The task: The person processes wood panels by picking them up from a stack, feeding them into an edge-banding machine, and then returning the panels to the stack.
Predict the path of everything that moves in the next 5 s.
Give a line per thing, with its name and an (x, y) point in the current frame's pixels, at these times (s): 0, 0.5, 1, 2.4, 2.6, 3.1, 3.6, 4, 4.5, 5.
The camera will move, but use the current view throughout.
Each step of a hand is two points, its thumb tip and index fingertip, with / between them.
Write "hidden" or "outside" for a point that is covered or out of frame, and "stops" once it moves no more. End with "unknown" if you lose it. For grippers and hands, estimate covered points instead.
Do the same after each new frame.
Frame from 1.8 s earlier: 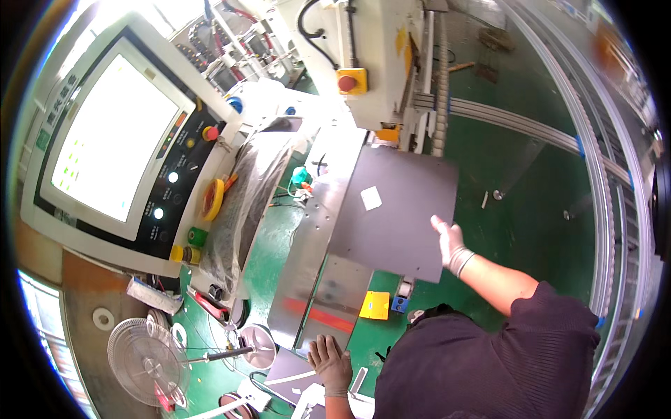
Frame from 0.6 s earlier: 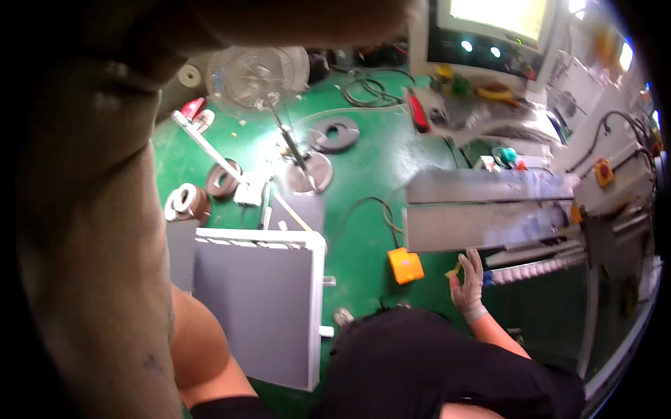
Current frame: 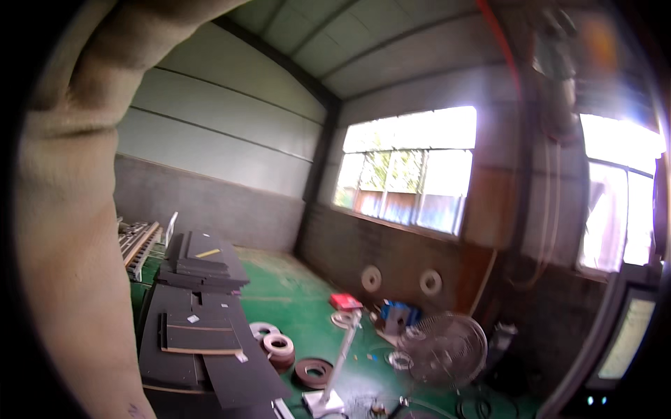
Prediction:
gray panel with brown stripe: (197, 330) (197, 330) (189, 343) outside hidden hidden hidden hidden hidden hidden
left hand: (229, 234)/(244, 137) (203, 267)/(213, 200) (151, 354)/(152, 363) outside outside unknown

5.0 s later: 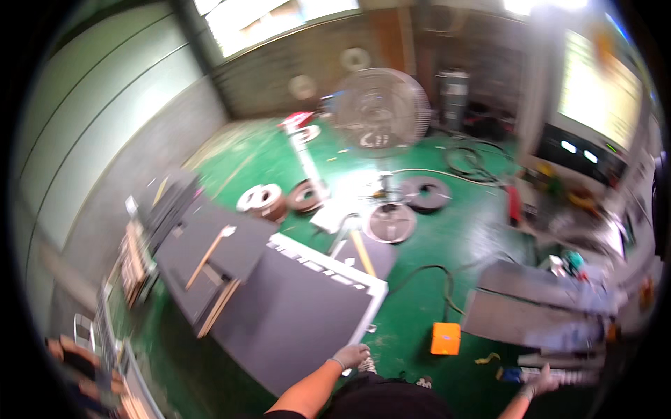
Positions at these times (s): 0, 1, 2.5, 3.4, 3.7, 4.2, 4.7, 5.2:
small dark gray panel: (192, 249) (180, 250) (296, 348) (550, 392) (554, 371) (579, 345) (598, 347) hidden
left hand: (368, 353)/(366, 351) (203, 291)/(194, 289) (261, 358)/(261, 346) (413, 332)/(415, 330) (387, 339)/(386, 338) (374, 349)/(371, 351) (366, 346)/(362, 346) (343, 361)/(342, 362)
right hand: (550, 362)/(554, 366) (471, 349)/(477, 344) (374, 332)/(385, 304) (514, 409)/(501, 407) (522, 388)/(512, 386) (555, 369)/(553, 379) (585, 368)/(579, 374) (553, 362)/(550, 368)

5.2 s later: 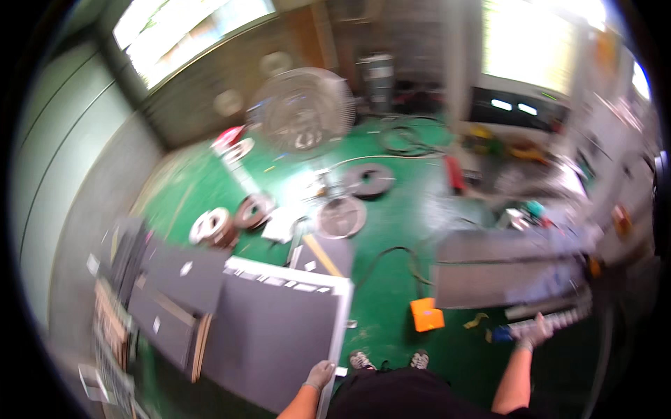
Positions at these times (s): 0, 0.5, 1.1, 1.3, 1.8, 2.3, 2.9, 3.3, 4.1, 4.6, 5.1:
long dark gray panel: (186, 272) (186, 272) (227, 291) (241, 304) (330, 315) (412, 319) (464, 312) (512, 302) (564, 297) hidden hidden
left hand: (333, 364)/(332, 365) (222, 340)/(232, 337) (271, 334)/(280, 334) (305, 348)/(313, 344) (236, 325)/(247, 312) (295, 326)/(306, 326) (347, 352)/(361, 360) (348, 349)/(356, 357) (388, 355)/(384, 354) (277, 371)/(280, 375) (196, 365)/(200, 373)
right hand: (542, 313)/(540, 319) (509, 316)/(506, 316) (299, 325)/(303, 331) (315, 319)/(315, 322) (423, 350)/(433, 341) (508, 353)/(504, 360) (468, 355)/(461, 348) (516, 335)/(507, 333) (551, 330)/(540, 320) (522, 309)/(515, 310) (478, 333)/(480, 335)

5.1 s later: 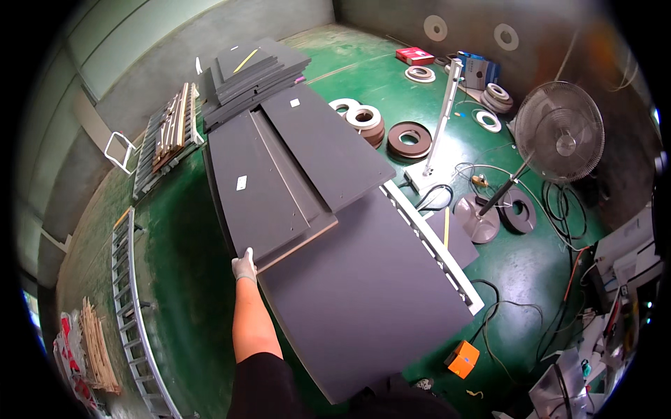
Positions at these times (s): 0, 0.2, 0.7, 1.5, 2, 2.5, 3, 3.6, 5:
long narrow dark gray panel: (250, 189) (245, 194) (303, 278) (507, 379) (520, 413) (537, 410) (521, 392) outside hidden
long dark gray panel: (297, 204) (297, 204) (297, 204) (297, 204) hidden hidden hidden hidden (254, 188)
left hand: (249, 247)/(245, 257) (248, 255)/(243, 263) (370, 355)/(377, 357) (359, 291)/(377, 287) (484, 350)/(486, 336) (508, 365)/(508, 356) (473, 347)/(469, 346) (516, 407)/(505, 412) (262, 248)/(258, 250)
right hand: (494, 412)/(490, 414) (486, 391)/(484, 392) (392, 333)/(381, 333) (523, 412)/(514, 417) outside outside outside outside (503, 418)/(512, 413)

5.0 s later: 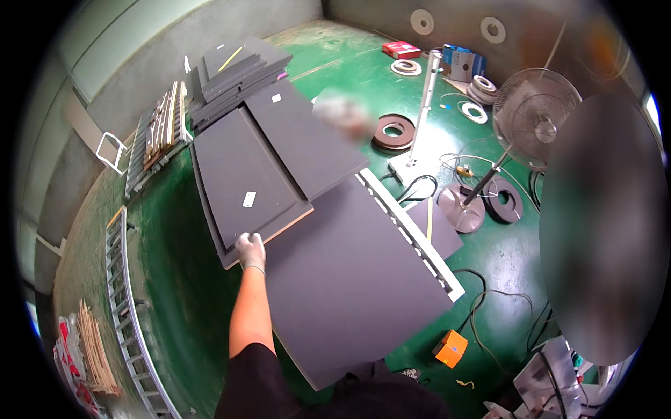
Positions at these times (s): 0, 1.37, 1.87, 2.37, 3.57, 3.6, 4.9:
long dark gray panel: (246, 178) (299, 285) (429, 334) (511, 397) outside outside hidden
left hand: (253, 234)/(250, 236) (343, 334)/(348, 328) (308, 317)/(326, 312) (395, 319)/(409, 327) (434, 366)/(429, 368) (435, 366)/(429, 366) (367, 334)/(364, 333)
right hand: (491, 413)/(500, 407) (378, 314)/(376, 318) (475, 371)/(476, 371) outside outside outside (503, 414)/(505, 413)

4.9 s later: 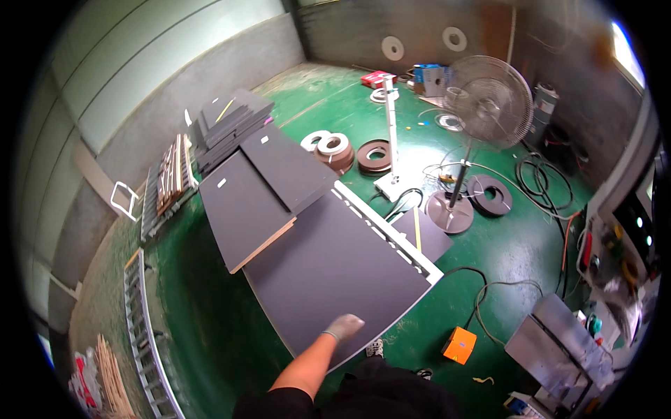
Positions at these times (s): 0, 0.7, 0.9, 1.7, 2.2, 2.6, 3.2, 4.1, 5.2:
wide dark gray panel: (243, 209) (251, 213) (254, 209) (254, 276) (252, 296) (313, 263) (487, 348) outside hidden
left hand: (360, 326)/(358, 326) (261, 253)/(276, 256) (265, 253)/(279, 254) (280, 358)/(285, 355) (236, 375)/(246, 367) (225, 317)/(236, 314) (388, 208)/(392, 218) (517, 362)/(538, 347) (572, 386)/(583, 373)
right hand: (523, 398)/(526, 397) (453, 355)/(457, 354) (414, 318)/(421, 317) (306, 277)/(314, 280) (297, 305)/(301, 311) (428, 242)/(410, 238) outside outside unknown

